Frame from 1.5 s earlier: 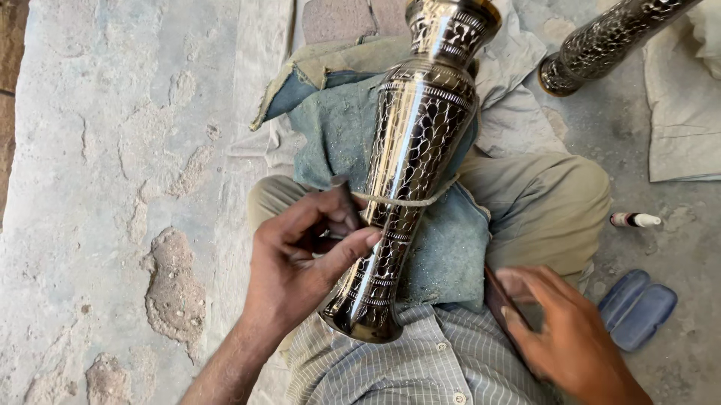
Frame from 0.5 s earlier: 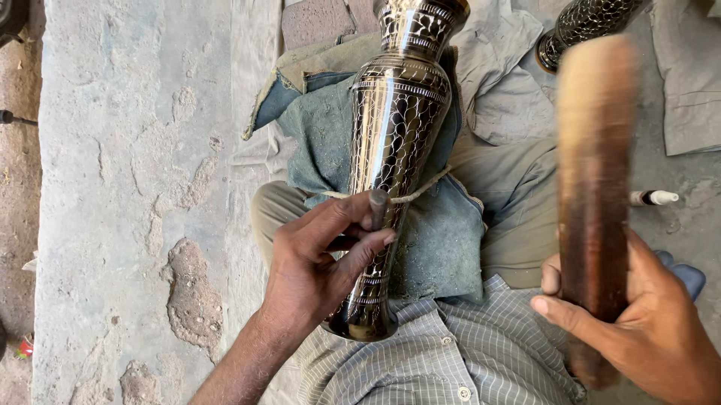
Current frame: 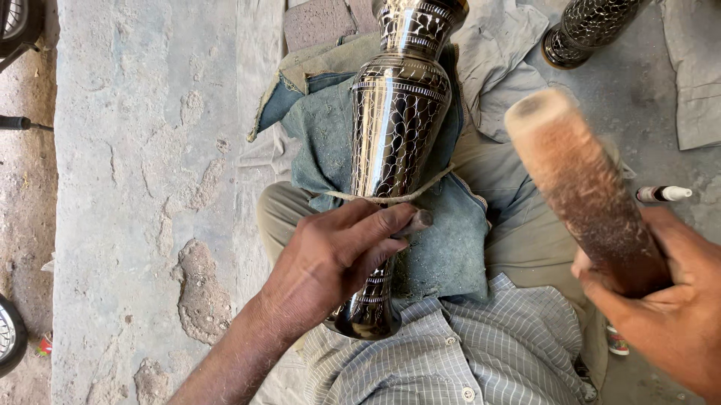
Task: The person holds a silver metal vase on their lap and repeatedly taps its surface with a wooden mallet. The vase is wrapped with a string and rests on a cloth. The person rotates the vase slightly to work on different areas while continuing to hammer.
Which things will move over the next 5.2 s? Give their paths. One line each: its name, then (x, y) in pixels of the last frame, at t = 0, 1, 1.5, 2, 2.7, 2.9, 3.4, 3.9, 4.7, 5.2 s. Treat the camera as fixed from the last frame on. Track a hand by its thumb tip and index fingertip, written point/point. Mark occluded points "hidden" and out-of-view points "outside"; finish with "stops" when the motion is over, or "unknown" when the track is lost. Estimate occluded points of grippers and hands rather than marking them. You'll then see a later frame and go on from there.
engraved metal vase: (392, 152) (370, 132) (350, 127) (341, 125) (348, 125) (347, 125) (338, 111) (327, 104) (327, 98) (321, 101)
wooden mallet: (591, 202) (538, 178) (616, 156) (615, 179) (593, 143) (562, 162) (611, 174) (485, 192) (451, 163) (446, 137)
small metal chisel: (410, 224) (392, 196) (373, 190) (364, 187) (375, 188) (374, 191) (364, 172) (343, 171) (343, 162) (340, 160)
left hand: (403, 250)/(412, 206) (381, 222)/(396, 178) (361, 216)/(374, 179) (353, 212)/(369, 171) (363, 210)/(384, 169) (362, 214)/(382, 169) (349, 196)/(370, 157) (335, 189)/(352, 156) (337, 184)/(354, 141) (331, 185)/(342, 148)
right hand: (583, 277)/(593, 252) (549, 227)/(561, 180) (546, 216)/(559, 180) (556, 216)/(578, 182) (532, 231)/(546, 201) (544, 233)/(560, 192) (541, 216)/(554, 199) (522, 220)/(515, 178) (501, 200)/(492, 150) (469, 183)/(478, 137)

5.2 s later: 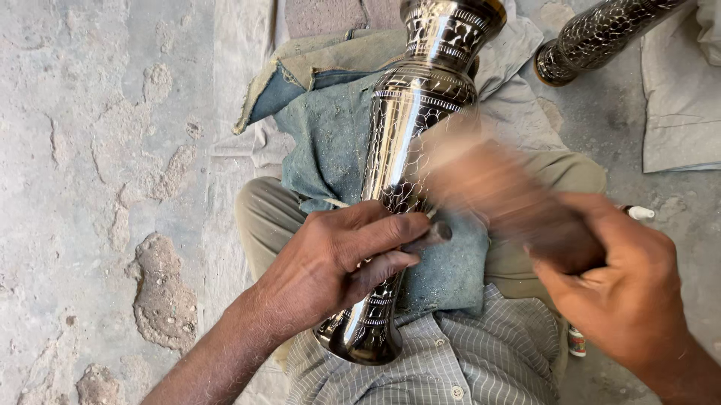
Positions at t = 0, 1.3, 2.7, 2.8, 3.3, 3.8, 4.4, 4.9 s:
engraved metal vase: (409, 166) (453, 179) (401, 173) (398, 176) (405, 194) (457, 220) (483, 219) (500, 212)
wooden mallet: (518, 202) (463, 187) (607, 233) (545, 251) (596, 235) (636, 263) (605, 285) (647, 264)
small metal chisel: (428, 237) (452, 241) (422, 246) (420, 247) (392, 268) (451, 295) (482, 301) (500, 295)
left hand: (417, 264)/(431, 223) (446, 273)/(447, 230) (410, 273)/(430, 231) (406, 274)/(431, 230) (395, 298)/(403, 255) (448, 326)/(446, 286) (477, 331)/(485, 288) (492, 322)/(504, 281)
right hand: (542, 256)/(558, 210) (563, 243)/(559, 190) (581, 273)/(603, 243) (587, 298)/(595, 256) (564, 293)/(580, 264) (573, 330)/(587, 304) (611, 326)/(637, 293) (632, 314)/(645, 282)

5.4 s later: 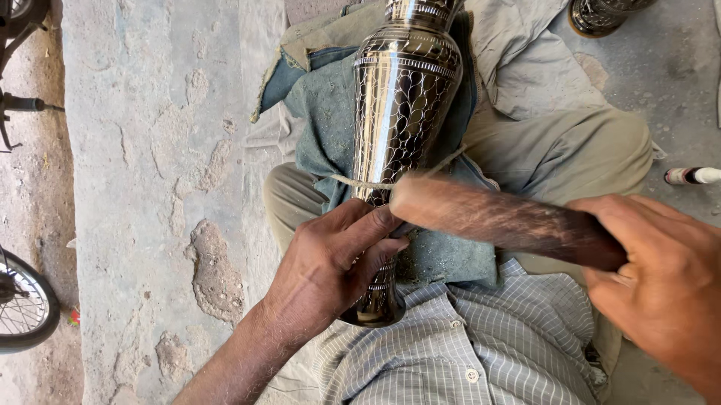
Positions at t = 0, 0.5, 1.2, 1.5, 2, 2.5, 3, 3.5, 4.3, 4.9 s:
engraved metal vase: (399, 135) (395, 133) (395, 132) (391, 134) (387, 132) (381, 134) (379, 135) (370, 136) (359, 137) (357, 136)
wooden mallet: (513, 222) (558, 169) (613, 165) (655, 141) (671, 188) (657, 198) (586, 165) (606, 141) (530, 193) (503, 221)
small metal chisel: (402, 228) (407, 220) (408, 219) (404, 220) (402, 220) (391, 215) (391, 218) (381, 221) (373, 228) (365, 232)
left hand: (403, 249)/(409, 212) (401, 247)/(410, 206) (401, 246)/(410, 199) (397, 248)/(406, 203) (394, 246)/(403, 202) (385, 247)/(388, 202) (383, 250)/(389, 205) (373, 250)/(379, 212) (362, 255)/(372, 213) (362, 253)/(372, 208)
right hand: (571, 258)/(565, 216) (557, 231)/(575, 192) (583, 245)/(595, 221) (570, 225)/(587, 183) (583, 230)/(599, 208) (577, 222)/(612, 170) (585, 248)/(591, 217) (581, 221)/(590, 187) (574, 248)/(580, 200) (564, 252)/(557, 207)

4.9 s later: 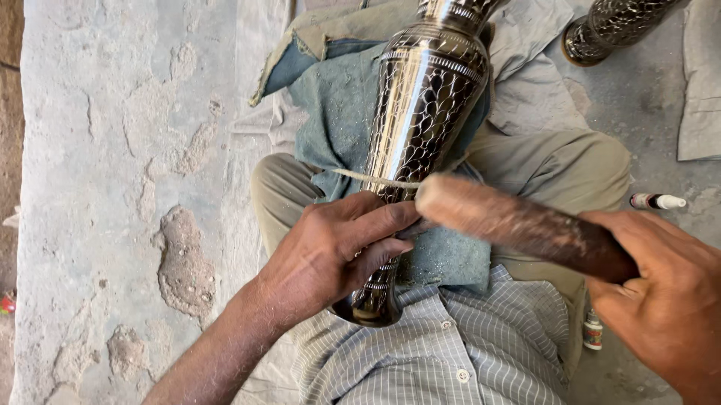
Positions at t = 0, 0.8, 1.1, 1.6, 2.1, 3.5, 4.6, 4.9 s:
engraved metal vase: (418, 133) (419, 137) (428, 137) (427, 135) (438, 136) (463, 140) (466, 142) (466, 134)
wooden mallet: (530, 228) (673, 208) (564, 199) (571, 193) (680, 191) (608, 163) (573, 194) (553, 187)
small metal chisel: (415, 228) (414, 215) (427, 216) (432, 219) (415, 227) (466, 207) (465, 209) (462, 202)
left hand: (411, 249)/(424, 205) (411, 245)/(414, 200) (422, 245)/(433, 199) (422, 248)/(439, 205) (424, 255)/(427, 215) (459, 235)/(464, 194) (459, 240)/(467, 194) (458, 230)/(460, 189)
right hand: (587, 261)/(584, 219) (578, 256)/(596, 245) (592, 259)/(604, 217) (591, 238)/(607, 199) (607, 258)/(609, 239) (625, 234)/(647, 169) (614, 242)/(616, 191) (625, 239)/(611, 187)

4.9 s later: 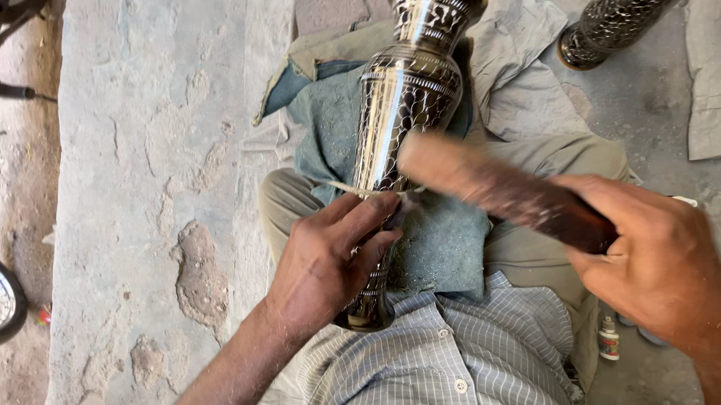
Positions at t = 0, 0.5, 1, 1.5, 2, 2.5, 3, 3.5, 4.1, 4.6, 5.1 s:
engraved metal vase: (399, 146) (400, 155) (395, 150) (395, 149) (391, 150) (388, 148) (383, 151) (374, 153) (364, 147) (364, 148) (379, 154)
wooden mallet: (509, 194) (594, 173) (507, 197) (499, 197) (621, 127) (624, 122) (499, 206) (626, 151) (477, 220) (615, 130) (535, 185)
small metal chisel: (400, 210) (400, 220) (396, 220) (395, 220) (388, 217) (387, 221) (383, 227) (373, 226) (362, 233) (365, 214) (380, 219)
left hand: (398, 237)/(397, 198) (396, 251)/(400, 203) (392, 248)/(393, 205) (394, 247)/(395, 202) (388, 245)/(384, 205) (382, 246)/(387, 200) (379, 253)/(384, 207) (371, 252)/(372, 209) (360, 251)/(366, 213) (363, 247)/(362, 205) (380, 242)/(381, 204)
right hand: (580, 243)/(562, 191) (572, 246)/(576, 210) (580, 255)/(569, 195) (577, 254)/(555, 204) (557, 226)/(568, 193) (557, 227)/(572, 181) (569, 251)/(557, 203) (548, 225)/(563, 181) (547, 250)/(534, 207) (564, 234)/(576, 199) (563, 244)/(576, 209)

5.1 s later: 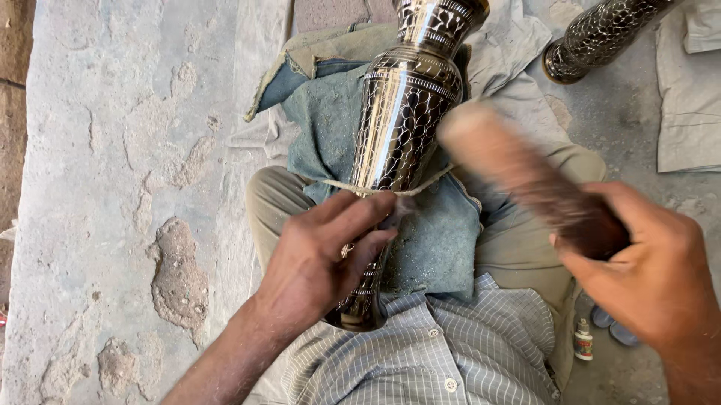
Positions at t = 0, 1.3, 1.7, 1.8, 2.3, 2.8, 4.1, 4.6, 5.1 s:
engraved metal vase: (398, 149) (413, 151) (408, 156) (405, 155) (362, 143) (321, 147) (315, 142) (384, 158) (404, 158)
wooden mallet: (537, 186) (571, 201) (642, 191) (535, 246) (440, 267) (440, 267) (464, 217) (592, 283) (513, 288)
small metal chisel: (395, 213) (412, 218) (417, 234) (416, 249) (260, 232) (228, 205) (315, 219) (402, 251) (420, 256)
left hand: (395, 235)/(398, 198) (406, 247)/(412, 207) (403, 259)/(410, 225) (396, 264)/(409, 236) (280, 241)/(264, 224) (242, 205)/(240, 195) (315, 250)/(314, 208) (388, 269)/(409, 236) (406, 275)/(425, 242)
right hand: (562, 242)/(575, 209) (576, 264)/(606, 193) (584, 277)/(606, 248) (571, 298)/(593, 242) (412, 297)/(418, 251) (310, 292)/(344, 221) (440, 296)/(452, 249) (509, 324)/(524, 306) (524, 327)/(548, 287)

